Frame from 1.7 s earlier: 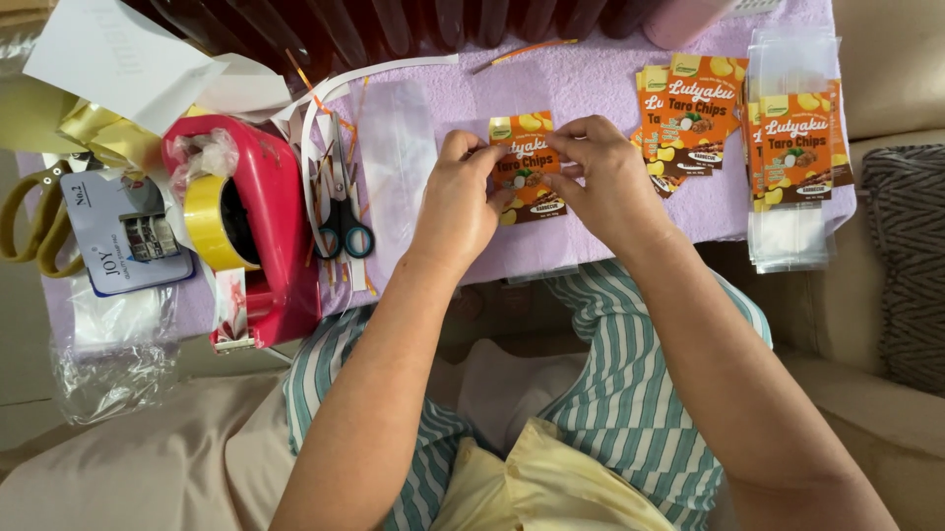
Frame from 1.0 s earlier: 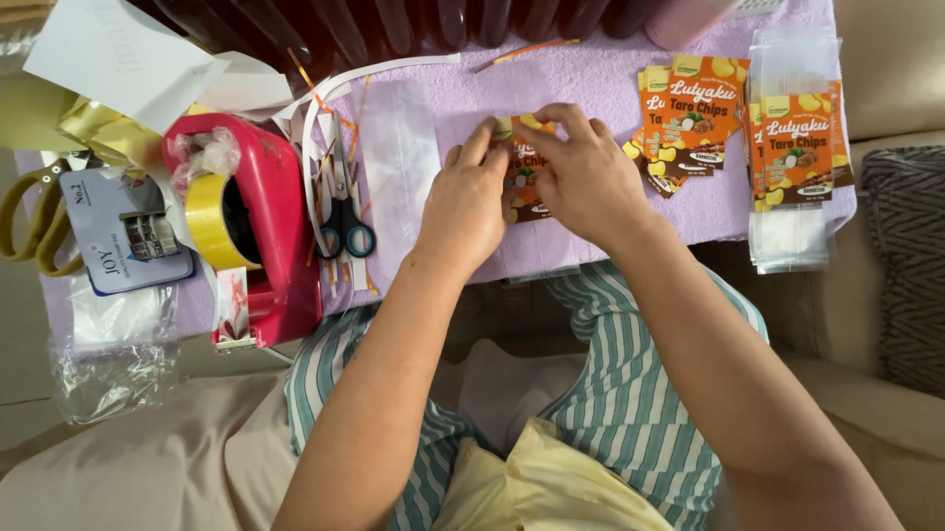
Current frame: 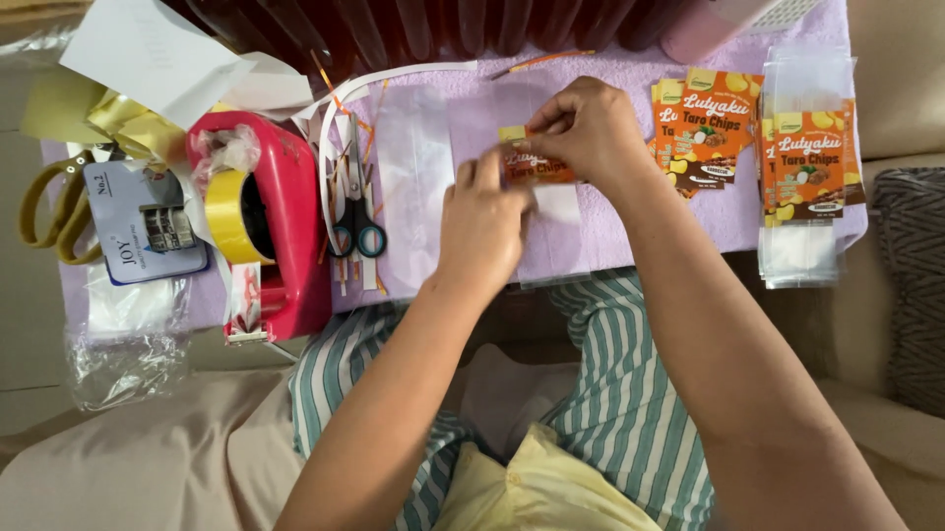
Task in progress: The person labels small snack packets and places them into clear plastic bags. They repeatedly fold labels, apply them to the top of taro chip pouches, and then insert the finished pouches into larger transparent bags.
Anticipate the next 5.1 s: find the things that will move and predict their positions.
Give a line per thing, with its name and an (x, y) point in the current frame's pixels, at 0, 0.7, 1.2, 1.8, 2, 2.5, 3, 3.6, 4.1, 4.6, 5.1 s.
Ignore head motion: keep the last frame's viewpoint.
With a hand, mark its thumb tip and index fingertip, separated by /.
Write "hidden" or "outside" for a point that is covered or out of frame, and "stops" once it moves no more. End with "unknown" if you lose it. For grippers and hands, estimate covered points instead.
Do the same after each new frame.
orange taro chips label: (537, 162) (536, 175) (665, 161) (799, 163) (800, 164) (805, 166) stops
orange taro chips label: (718, 121) (718, 121) (718, 121) (718, 121) (714, 119) (712, 116) (692, 115) (583, 173) (586, 206) (589, 205) (588, 197)
clear plastic bag: (543, 192) (539, 188) (668, 169) (801, 171) stops
clear plastic bag: hidden hidden (413, 196) (411, 188) (423, 181) (424, 180) (528, 172) (543, 156) stops
white backing paper: (549, 204) (160, 44) (160, 59) stops
left hand: (517, 211)/(526, 212) (177, 93)/(173, 86) (401, 201)/(370, 171) (416, 213)/(368, 174) (398, 207)/(382, 212) (380, 190)/(388, 192) (519, 180)/(510, 151) (525, 133)/(534, 132) (544, 156)/(548, 163) (548, 161)/(553, 166) (539, 162)/(547, 169)
right hand: (519, 145)/(533, 131) (505, 186)/(540, 110) (695, 158)/(709, 56) (786, 133)/(826, 87) (728, 120)/(750, 68) (740, 91)/(745, 77) (722, 57)/(728, 56) (558, 138)/(572, 118) (552, 166)/(560, 153) (548, 166)/(565, 142) (557, 154)/(576, 111)

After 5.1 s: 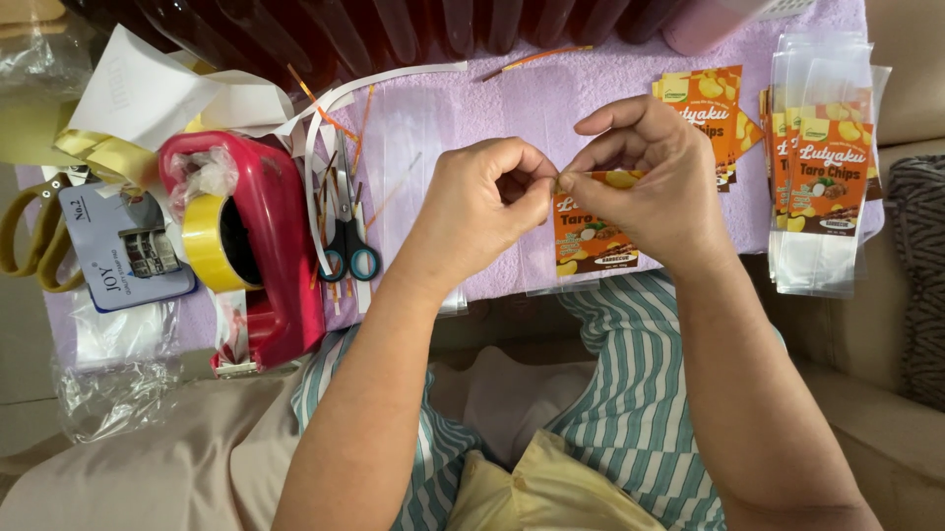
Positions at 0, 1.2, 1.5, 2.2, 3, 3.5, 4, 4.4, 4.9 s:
orange taro chips label: (596, 224) (606, 230) (604, 230) (607, 233) (602, 236) (606, 236) (610, 238) (591, 219) (524, 132)
left hand: (543, 188)/(551, 196) (554, 194)/(558, 210) (552, 195)/(557, 208) (552, 196)/(556, 211) (547, 196)/(546, 216) (547, 204)/(548, 218) (550, 204)/(548, 219) (540, 197)/(545, 198) (562, 165)/(566, 178)
right hand: (562, 178)/(582, 133) (567, 190)/(590, 127) (566, 191)/(586, 127) (565, 193)/(583, 128) (559, 199)/(576, 134) (561, 203)/(571, 142) (565, 201)/(573, 139) (556, 187)/(579, 121) (557, 156)/(562, 117)

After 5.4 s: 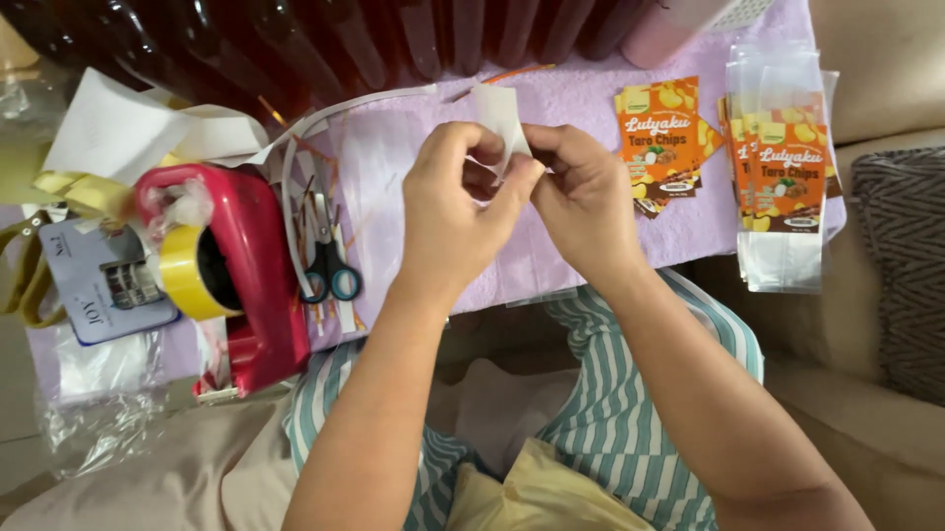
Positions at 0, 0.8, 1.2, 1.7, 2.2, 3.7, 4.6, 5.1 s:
orange taro chips label: (499, 130) (515, 128) (533, 189) (523, 186) stops
left hand: (520, 158)/(496, 154) (482, 155)/(490, 123) (513, 179)/(494, 190) (500, 198)/(477, 174) (501, 211)/(503, 176) (506, 208)/(504, 169) (470, 248)/(509, 225) (489, 262)/(507, 264)
right hand: (518, 156)/(515, 129) (562, 167)/(526, 121) (524, 172)/(550, 188) (531, 197)/(557, 144) (532, 199)/(556, 150) (541, 193)/(545, 159) (508, 157)/(507, 153) (497, 165)/(507, 149)

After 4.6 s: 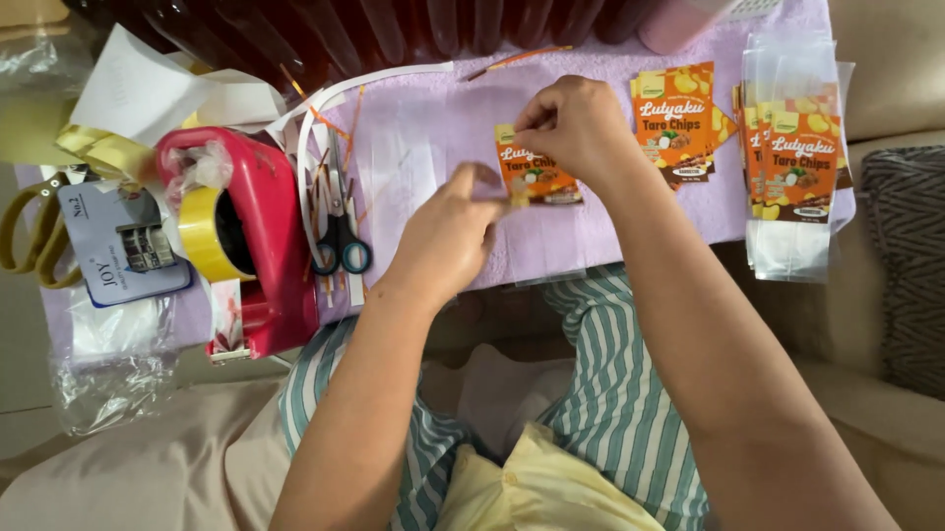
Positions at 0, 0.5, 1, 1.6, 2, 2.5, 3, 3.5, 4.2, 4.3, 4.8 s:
orange taro chips label: (537, 165) (536, 167) (534, 168) (538, 167) (529, 171) (783, 156) stops
orange taro chips label: (675, 121) (675, 121) (675, 121) (675, 121) (675, 121) (675, 121) (674, 120) (695, 117) (583, 140) (578, 142) (570, 181)
clear plastic bag: (537, 177) (537, 177) (529, 180) (541, 183) (538, 181) (786, 163) stops
clear plastic bag: hidden hidden hidden (408, 195) (408, 195) (405, 192) (405, 198) (438, 185) (533, 177) stops
white backing paper: hidden (539, 218) (188, 32) (148, 77) stops
left hand: (482, 229)/(521, 207) (499, 245)/(518, 247) (193, 128)/(201, 118) (382, 198)/(351, 173) (431, 234)/(365, 190) (425, 236)/(355, 195) (417, 234)/(351, 193) (404, 227)/(398, 220) (524, 218)/(483, 120) (518, 214)/(466, 127) (528, 145)/(531, 145)
right hand: (522, 141)/(522, 137) (511, 149)/(522, 133) (488, 180)/(509, 137) (506, 196)/(557, 93) (548, 178)/(565, 91) (825, 156)/(885, 96) (657, 131)/(718, 66) (727, 94)/(732, 80) (609, 106)/(611, 117) (605, 119)/(607, 121) (525, 142)/(538, 123)

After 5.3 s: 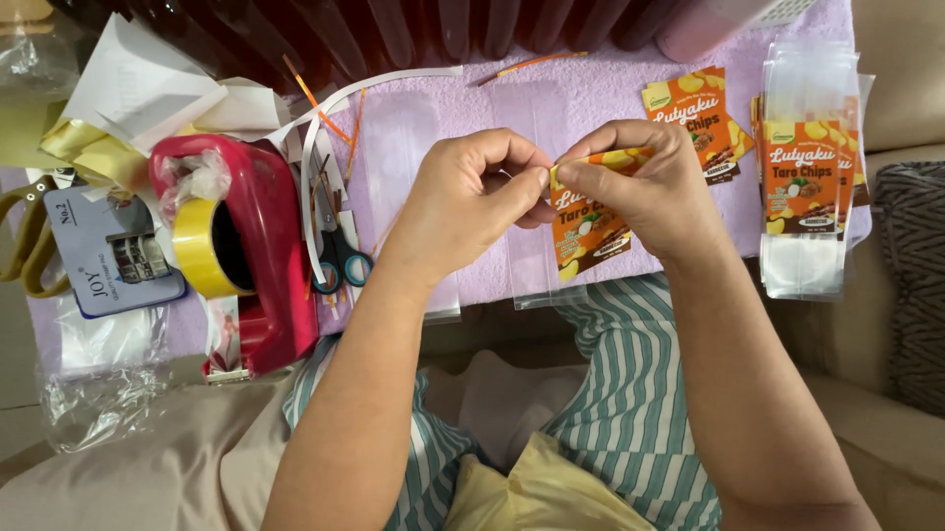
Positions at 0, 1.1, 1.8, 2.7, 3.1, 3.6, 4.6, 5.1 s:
right hand: (549, 184)/(563, 170) (563, 169)/(566, 164) (564, 171)/(563, 165) (559, 170)/(562, 163) (562, 169)/(564, 163) (565, 179)/(566, 169) (558, 176)/(563, 168) (565, 171)/(568, 164)

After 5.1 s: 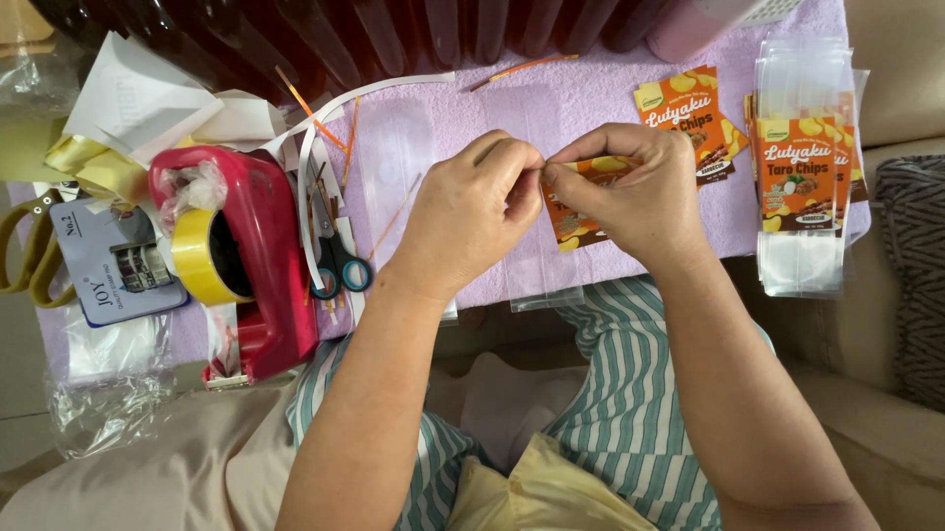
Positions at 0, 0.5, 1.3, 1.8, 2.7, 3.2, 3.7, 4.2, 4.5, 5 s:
orange taro chips label: (588, 202) (588, 202) (588, 203) (587, 204) (586, 202) (592, 205) (588, 204) (520, 126) (540, 113) (538, 109)
left hand: (523, 166)/(530, 180) (528, 169)/(531, 177) (522, 172)/(531, 180) (525, 170)/(532, 176) (524, 170)/(537, 169) (529, 181)/(539, 196) (530, 171)/(531, 185) (549, 180)/(549, 181) (501, 151)/(508, 158) (496, 126)/(493, 135)
right hand: (551, 170)/(554, 163) (551, 175)/(552, 167) (552, 174)/(552, 166) (550, 177)/(548, 169) (552, 175)/(550, 167) (550, 188)/(550, 180) (538, 188)/(547, 175) (552, 164)/(554, 121) (570, 136)/(565, 128) (570, 133)/(555, 122)

